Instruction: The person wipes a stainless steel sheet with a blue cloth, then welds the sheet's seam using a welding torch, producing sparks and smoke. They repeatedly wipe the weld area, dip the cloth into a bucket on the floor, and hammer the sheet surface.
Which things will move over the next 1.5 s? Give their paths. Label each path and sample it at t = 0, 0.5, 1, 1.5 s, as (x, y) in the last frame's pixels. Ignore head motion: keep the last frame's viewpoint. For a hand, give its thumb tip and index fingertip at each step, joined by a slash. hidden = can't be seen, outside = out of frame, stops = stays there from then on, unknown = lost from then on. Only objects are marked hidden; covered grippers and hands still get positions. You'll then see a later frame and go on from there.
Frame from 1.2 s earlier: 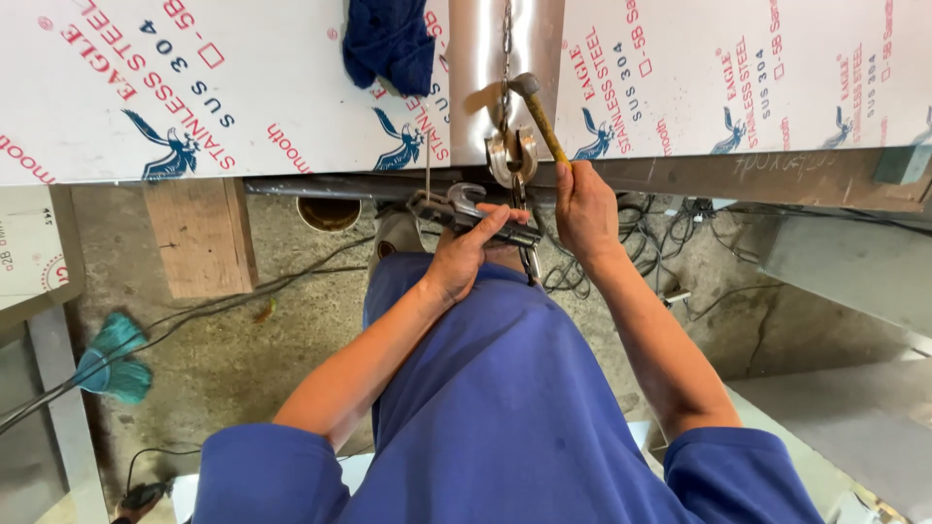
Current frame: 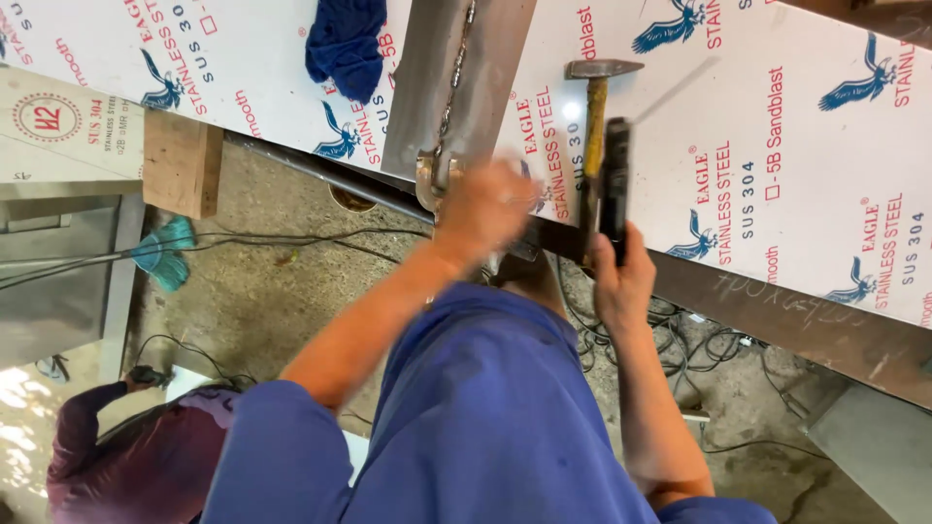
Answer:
dark blue cloth: (347, 47) (421, 48) hidden hidden
black welding electrode holder: (616, 186) (641, 212) (626, 248) (614, 278)
left hand: (538, 189)/(531, 170) (454, 99)/(478, 79) (478, 63)/(497, 50) (496, 51)/(516, 43)
right hand: (599, 240)/(609, 222) (610, 252)/(612, 251) (587, 282)/(589, 283) (580, 309)/(582, 307)

